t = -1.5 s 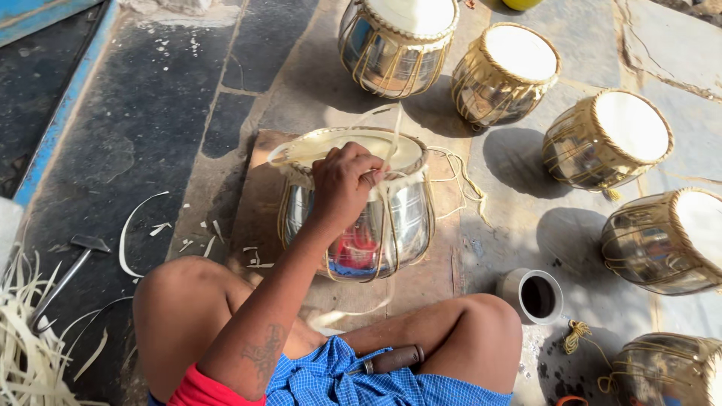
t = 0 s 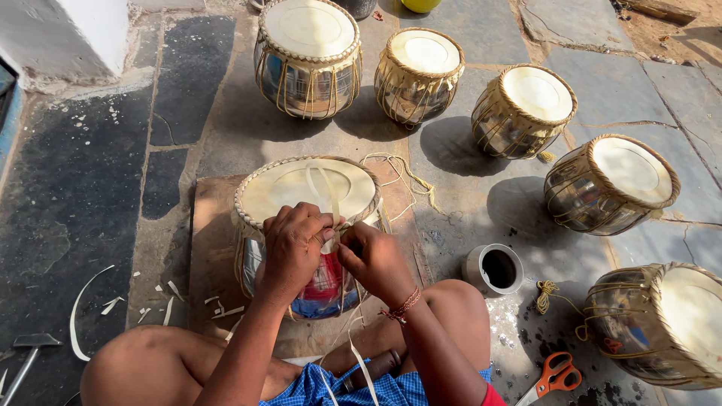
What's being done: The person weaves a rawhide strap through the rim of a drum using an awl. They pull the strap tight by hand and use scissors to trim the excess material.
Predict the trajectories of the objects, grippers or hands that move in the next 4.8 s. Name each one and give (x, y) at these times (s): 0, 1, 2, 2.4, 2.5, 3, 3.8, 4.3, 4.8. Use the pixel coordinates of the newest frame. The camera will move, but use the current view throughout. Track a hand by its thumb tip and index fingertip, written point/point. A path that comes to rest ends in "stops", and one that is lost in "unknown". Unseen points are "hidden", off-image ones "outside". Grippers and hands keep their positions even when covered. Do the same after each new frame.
large steel tabla drum with braided rim: (310, 231) (313, 230) (305, 230) (300, 228) (305, 226) (298, 226) (293, 225) (313, 221) (318, 235)
awl with dark wooden handle: (372, 370) (372, 370) (360, 381) (366, 366) (375, 345) (366, 258) (347, 252) (341, 256) (353, 306)
long rawhide strap: (344, 242) (351, 261) (350, 266) (336, 272) (342, 268) (338, 255) (327, 246) (394, 275) (372, 312)
left hand: (330, 229)/(336, 220) (330, 229)/(319, 218) (315, 214)/(312, 214) (288, 193)/(285, 184) (301, 195)/(295, 187) (322, 215)/(301, 193) (317, 209)/(300, 200) (312, 230)/(305, 224) (326, 259)/(325, 250)
right hand: (344, 255)/(352, 251) (350, 272)/(365, 271) (368, 376)/(359, 364) (379, 381)/(370, 357) (383, 367)/(377, 338) (369, 277)/(376, 244) (343, 272)/(350, 236) (339, 300)/(337, 256) (363, 343)/(362, 313)

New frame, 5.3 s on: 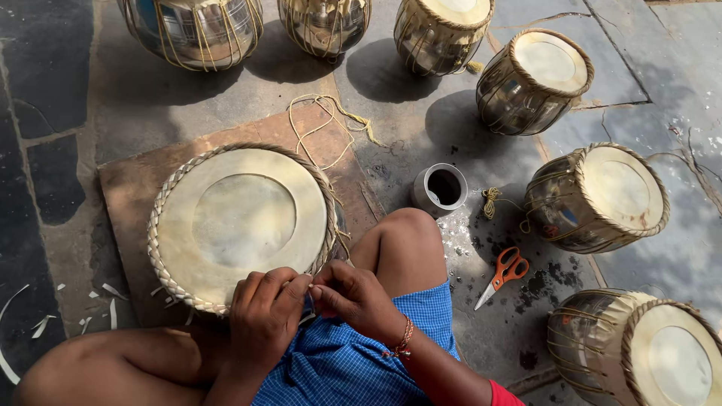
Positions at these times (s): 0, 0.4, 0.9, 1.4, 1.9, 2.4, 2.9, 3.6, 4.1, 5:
large steel tabla drum with braided rim: (245, 228) (247, 231) (246, 231) (253, 227) (236, 202) (237, 181) (249, 186) (260, 206) (261, 204) (218, 202)
awl with dark wooden handle: (303, 280) (317, 292) (335, 308) (335, 308) (302, 248) (338, 274) (322, 208) (407, 221) (466, 193) (318, 164)
long rawhide strap: (310, 295) (312, 292) (314, 290) (315, 283) (299, 299) (300, 189) (293, 281) (335, 260) (319, 294) (234, 287)
left hand: (300, 291)/(306, 272) (307, 294)/(302, 284) (299, 282)/(293, 281) (311, 289)/(302, 266) (271, 216)/(262, 200) (243, 161)/(240, 144) (292, 213)/(291, 205) (273, 281)/(276, 266) (277, 290)/(278, 279) (234, 251)/(225, 232)
right hand: (314, 288)/(317, 289) (316, 291)/(318, 281) (324, 274)/(325, 267) (322, 273)/(322, 264) (300, 276)/(293, 238) (320, 281)/(328, 272) (303, 217)/(316, 215) (412, 225)/(410, 209) (468, 202)/(474, 188) (354, 134)/(365, 100)

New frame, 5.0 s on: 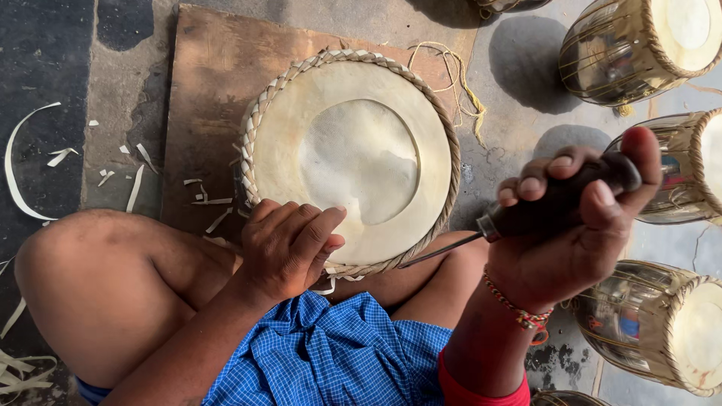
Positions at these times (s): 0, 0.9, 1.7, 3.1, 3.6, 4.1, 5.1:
large steel tabla drum with braided rim: (350, 165) (339, 143) (373, 198) (425, 264) stops
awl with dark wooden handle: (530, 212) (352, 214) (418, 268) stops
long rawhide strap: (329, 282) hidden (346, 305) (296, 365) (299, 355) outside outside
left hand: (345, 237)/(342, 206) (335, 216)/(333, 198) (333, 275)/(324, 281) (258, 374)/(281, 381) (312, 341)/(310, 361) outside/(294, 328) (340, 310)/(341, 299)
right hand: (595, 199)/(628, 158) (411, 166)/(397, 199) (389, 239)/(396, 228) (447, 374)/(448, 370) (457, 358)/(452, 352) (433, 370)/(434, 360) (349, 312)/(359, 302)

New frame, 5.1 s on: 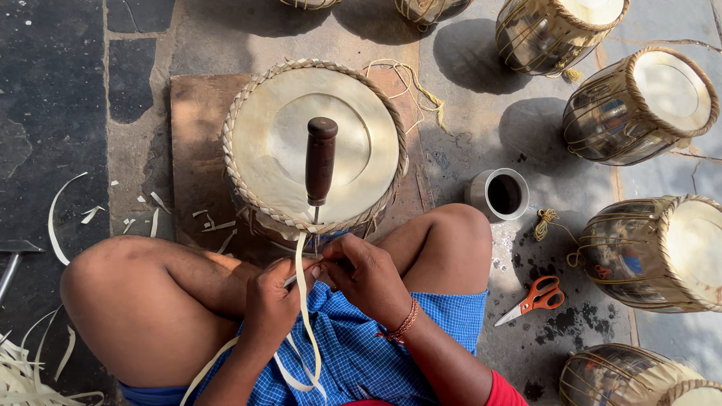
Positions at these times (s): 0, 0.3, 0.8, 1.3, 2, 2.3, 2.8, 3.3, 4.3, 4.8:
large steel tabla drum with braided rim: (316, 152) (316, 152) (316, 152) (316, 152) (316, 152) (316, 152) (316, 152) (317, 156) (319, 157) (332, 177)
awl with dark wooden handle: (319, 167) (319, 167) (319, 167) (319, 167) (319, 167) (319, 167) (320, 167) (330, 176) (375, 300) (375, 283)
long rawhide strap: (302, 378) (301, 376) (317, 370) (323, 370) (321, 373) (320, 377) (316, 380) (322, 359) (318, 386) (331, 321)
left hand: (318, 268)/(318, 260) (299, 249)/(300, 243) (304, 248)/(305, 244) (304, 245)/(310, 243) (310, 247)/(315, 245) (310, 247)/(315, 247) (312, 252)/(315, 246) (310, 246)/(300, 233) (309, 261)/(311, 217) (335, 256)/(324, 227)
right hand: (324, 266)/(330, 255) (336, 260)/(339, 252) (333, 266)/(335, 257) (331, 265)/(333, 257) (323, 258)/(326, 242) (332, 245)/(337, 243) (330, 165)/(354, 129) (316, 148)/(317, 125) (347, 325)/(333, 299) (345, 225)/(345, 220)

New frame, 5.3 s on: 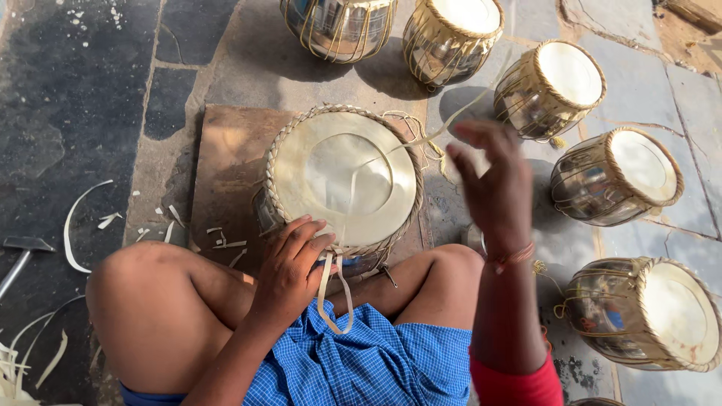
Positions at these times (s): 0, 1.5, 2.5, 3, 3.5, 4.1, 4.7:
large steel tabla drum with braided rim: (341, 189) (342, 182) (342, 176) (328, 160) (325, 154) (321, 161) (331, 166)
awl with dark wooden handle: (387, 274) (387, 274) (387, 274) (387, 274) (401, 276) (419, 278) (531, 230)
long rawhide strap: (355, 186) (376, 162) (379, 140) (388, 105) (393, 101) (387, 112) (387, 112)
left hand: (332, 264)/(332, 236) (357, 240)/(349, 237) (344, 244)/(348, 214) (332, 188)/(328, 166) (325, 197)/(324, 175) (323, 222)/(322, 198) (338, 243)/(342, 216)
right hand: (449, 151)/(463, 128) (431, 216)/(467, 191) (417, 209)/(413, 216) (356, 269)/(357, 250) (288, 287)/(278, 272) (438, 307)/(408, 259) (516, 230)/(528, 222)

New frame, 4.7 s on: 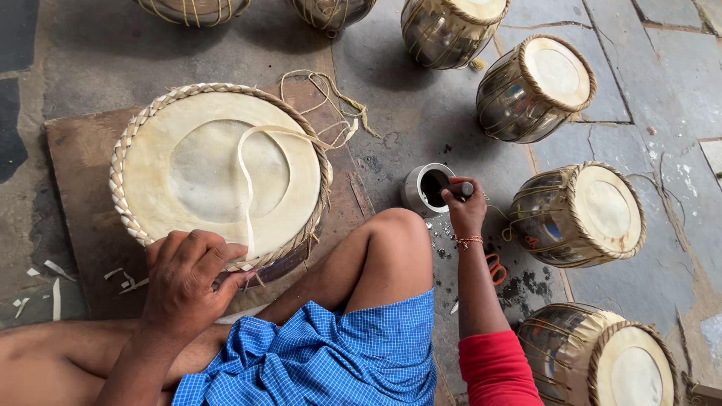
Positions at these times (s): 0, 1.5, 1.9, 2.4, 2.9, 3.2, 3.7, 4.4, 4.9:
large steel tabla drum with braided rim: (221, 186) (208, 179) (213, 173) (220, 179) (235, 199) (254, 208) (229, 191) stops
awl with dark wooden handle: (457, 189) (164, 176) (163, 188) (162, 201) (250, 216) (236, 190) stops
short curved rawhide strip: outside outside outside outside outside outside outside outside (341, 284)
left hand: (247, 279)/(241, 249) (226, 238)/(219, 240) (226, 240)/(220, 241) (232, 239)/(224, 242) (260, 241)/(249, 246) (248, 253)/(236, 244) outside outside (244, 309)/(228, 285)
right hand: (444, 193)/(453, 182) (156, 157)/(191, 153) (128, 175)/(112, 178) (170, 169)/(174, 197) (257, 147)/(250, 164) (307, 162)/(305, 133) (373, 213)/(376, 213) outside/(26, 404) (416, 311)/(415, 293)

